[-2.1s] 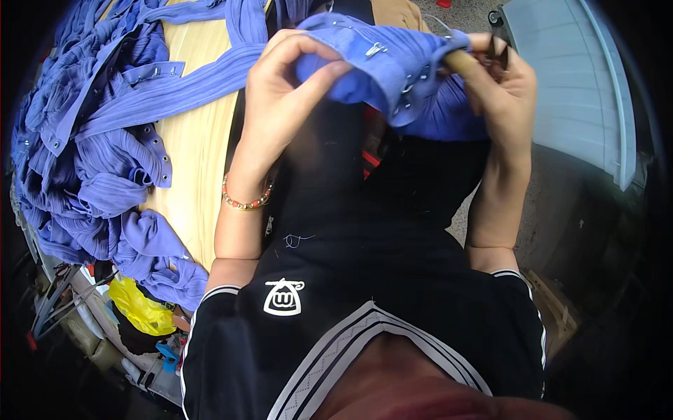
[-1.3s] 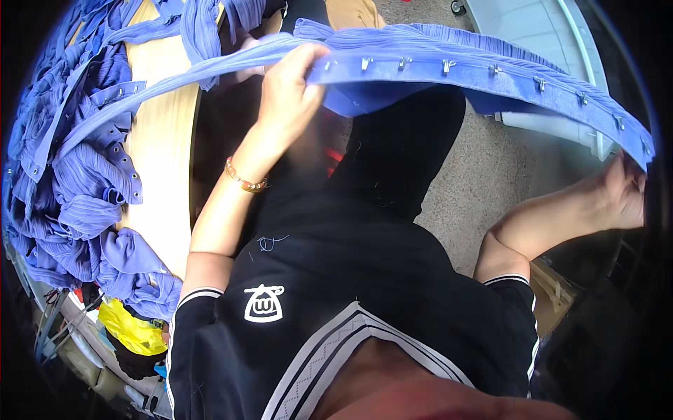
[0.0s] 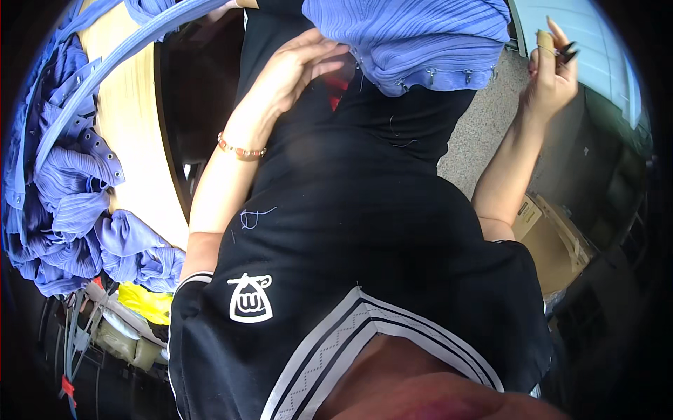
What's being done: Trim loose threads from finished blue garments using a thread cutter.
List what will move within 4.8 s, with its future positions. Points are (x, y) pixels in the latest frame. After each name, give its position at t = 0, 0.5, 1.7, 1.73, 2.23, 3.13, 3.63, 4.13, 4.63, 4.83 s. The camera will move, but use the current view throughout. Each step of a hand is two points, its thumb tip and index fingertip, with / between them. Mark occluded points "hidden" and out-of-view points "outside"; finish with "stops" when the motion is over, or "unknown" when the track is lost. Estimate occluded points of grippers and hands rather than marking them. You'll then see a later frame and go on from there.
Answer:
blue ribbed garment with metal hooks: (421, 40) (370, 34) (376, 13) (377, 14) (355, 36) (371, 37) (375, 20) (369, 20) (377, 14) (368, 30)
black thread snips: (564, 54) (445, 7) (332, 58) (332, 58) (391, 20) (404, 28) (358, 54) (340, 55) (348, 57) (408, 24)
left hand: (327, 39)/(342, 35) (267, 60)/(289, 43) (285, 68)/(294, 35) (285, 69)/(294, 35) (280, 64)/(290, 36) (308, 64)/(309, 47) (294, 56)/(296, 48) (281, 58)/(283, 45) (259, 44)/(271, 36) (230, 44)/(255, 56)
right hand: (540, 36)/(550, 24) (405, 5)/outside (339, 77)/(313, 39) (339, 76)/(312, 39) (369, 47)/(373, 0) (383, 46)/(390, 3) (362, 69)/(342, 32) (350, 72)/(330, 41) (352, 72)/(337, 39) (380, 47)/(373, 4)

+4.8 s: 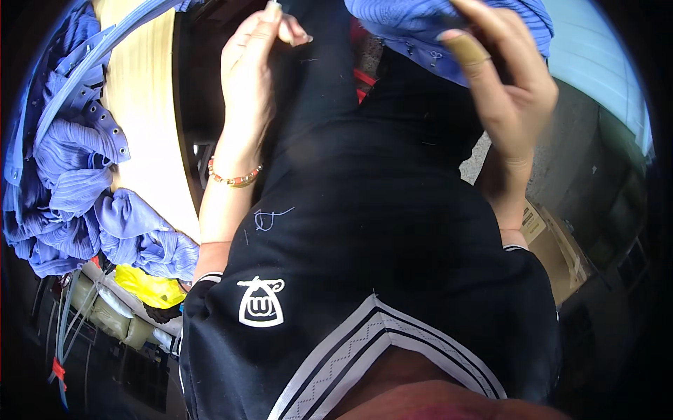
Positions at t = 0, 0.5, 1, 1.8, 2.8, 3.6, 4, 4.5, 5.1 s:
blue ribbed garment with metal hooks: (426, 23) (462, 39) (457, 34) (450, 25) (436, 17) (439, 6) outside (430, 1) (459, 42)
black thread snips: (468, 25) (531, 44) (506, 54) (481, 63) (409, 49) (415, 41) (394, 36) (391, 40) (545, 41)
left hand: (265, 16)/(290, 33) (390, 51)/(390, 32) (377, 40)/(383, 34) (388, 38)/(385, 31) (371, 44)/(366, 39) (350, 35)/(367, 27) (337, 41)/(354, 23) (337, 41)/(354, 23) (335, 38)/(335, 20)
right hand: (435, 42)/outside (517, 56)/(534, 27) (489, 61)/(502, 28) (456, 65)/(460, 28) (422, 61)/(401, 34) (422, 50)/(404, 19) (406, 49)/(390, 18) (399, 52)/(378, 22) (536, 50)/(547, 25)

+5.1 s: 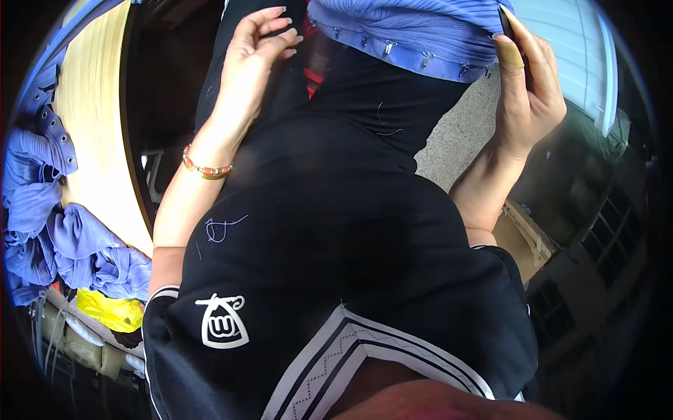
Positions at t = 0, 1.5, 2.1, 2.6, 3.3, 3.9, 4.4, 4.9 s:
blue ribbed garment with metal hooks: (415, 29) outside outside outside outside (446, 2) stops
black thread snips: (506, 26) (541, 29) (526, 40) (449, 19) (414, 12) (487, 31) (479, 34) (471, 32)
left hand: (286, 31)/(287, 14) (369, 26)/(377, 3) (375, 10)/outside (371, 15)/(382, 1) (362, 15)/(366, 7) (428, 14)/outside (412, 8)/outside (402, 6)/(419, 1)
right hand: (495, 35)/(509, 12) (509, 7)/outside (493, 19)/(513, 7) (438, 36)/outside (431, 24)/(426, 7) (482, 47)/(494, 10) (469, 48)/(475, 9) (467, 47)/(473, 14)

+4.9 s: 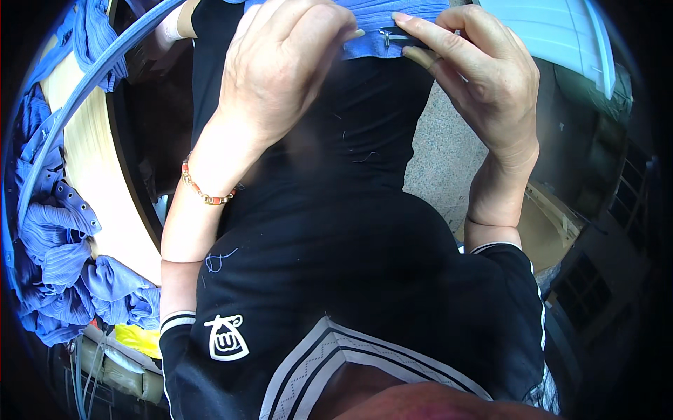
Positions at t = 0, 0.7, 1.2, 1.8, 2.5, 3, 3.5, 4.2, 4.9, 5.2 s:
blue ribbed garment with metal hooks: (376, 17) (371, 15) (361, 4) outside outside outside outside (355, 4) (367, 7) (377, 3)
black thread snips: (410, 39) (399, 36) (503, 38) (463, 44) (469, 45) (448, 46) (432, 44) (476, 52) (447, 48) (441, 34)
left hand: (337, 32)/(348, 23) (350, 42)/(356, 33) (382, 88)/(392, 76) (390, 30)/(402, 18) (394, 37)/(404, 14) (392, 37)/(399, 28) (398, 57)/(402, 46) (308, 39)/(337, 29) (339, 34)/(351, 6) (355, 27)/(368, 10)
right hand: (413, 56)/(405, 18) (416, 52)/(409, 25) (468, 36)/(487, 3) (444, 55)/(459, 17) (452, 56)/(464, 19) (442, 60)/(450, 21) (436, 60)/(438, 29) (451, 56)/(464, 23) (426, 61)/(439, 22) (429, 52)/(433, 11)

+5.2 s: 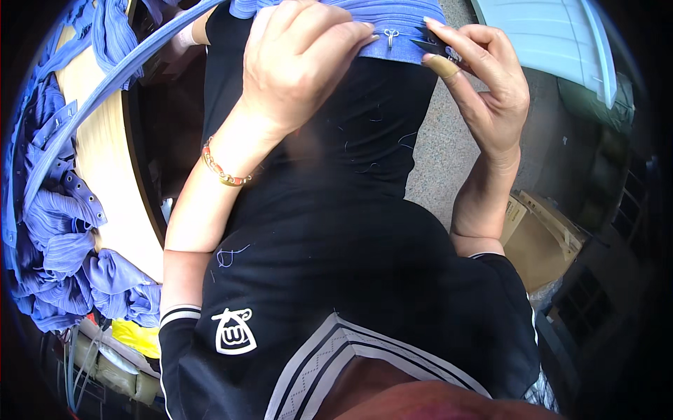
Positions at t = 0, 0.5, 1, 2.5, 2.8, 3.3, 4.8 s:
blue ribbed garment with metal hooks: (379, 17) (377, 18) (365, 11) (365, 11) (351, 26) (357, 32) (362, 19)
black thread snips: (437, 46) (413, 40) (470, 34) (485, 59) (459, 59) (446, 64) (433, 60)
left hand: (358, 40)/(369, 24) (356, 36)/(362, 25) (375, 60)/(370, 44) (375, 59)/(388, 41) (284, 54)/(296, 45) (314, 56)/(337, 27) (380, 67)/(390, 62)
right hand: (427, 64)/(429, 24) (416, 55)/(403, 13) (442, 41)/(445, 5) (457, 65)/(468, 34) (440, 67)/(449, 32) (425, 75)/(431, 38) (431, 65)/(432, 40)

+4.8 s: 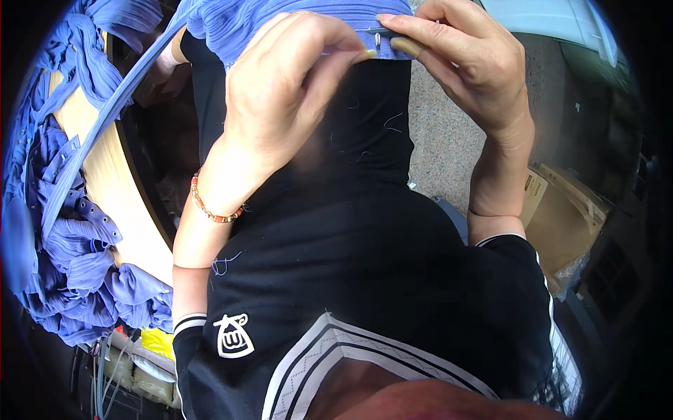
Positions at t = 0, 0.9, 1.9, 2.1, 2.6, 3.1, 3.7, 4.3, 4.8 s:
blue ribbed garment with metal hooks: (305, 10) outside outside outside (317, 32) (316, 31) (361, 29) (350, 29) (352, 32)
black thread snips: (389, 31) (451, 48) (414, 49) (444, 39) hidden hidden hidden (398, 55) (398, 57)
left hand: (339, 52)/(345, 45) (374, 34)/(389, 23) (378, 61)/(378, 51) (356, 62)/(363, 38) (226, 56)/(245, 42) (259, 58)/(266, 39) (345, 42)/(345, 36) (342, 57)/(355, 39) (343, 58)/(349, 42)
right hand: (389, 38)/(381, 11) (426, 58)/(435, 21) (414, 62)/(411, 33) (424, 47)/(423, 19) (400, 26)/outside outside outside (399, 67)/(389, 35) (397, 69)/(385, 39)

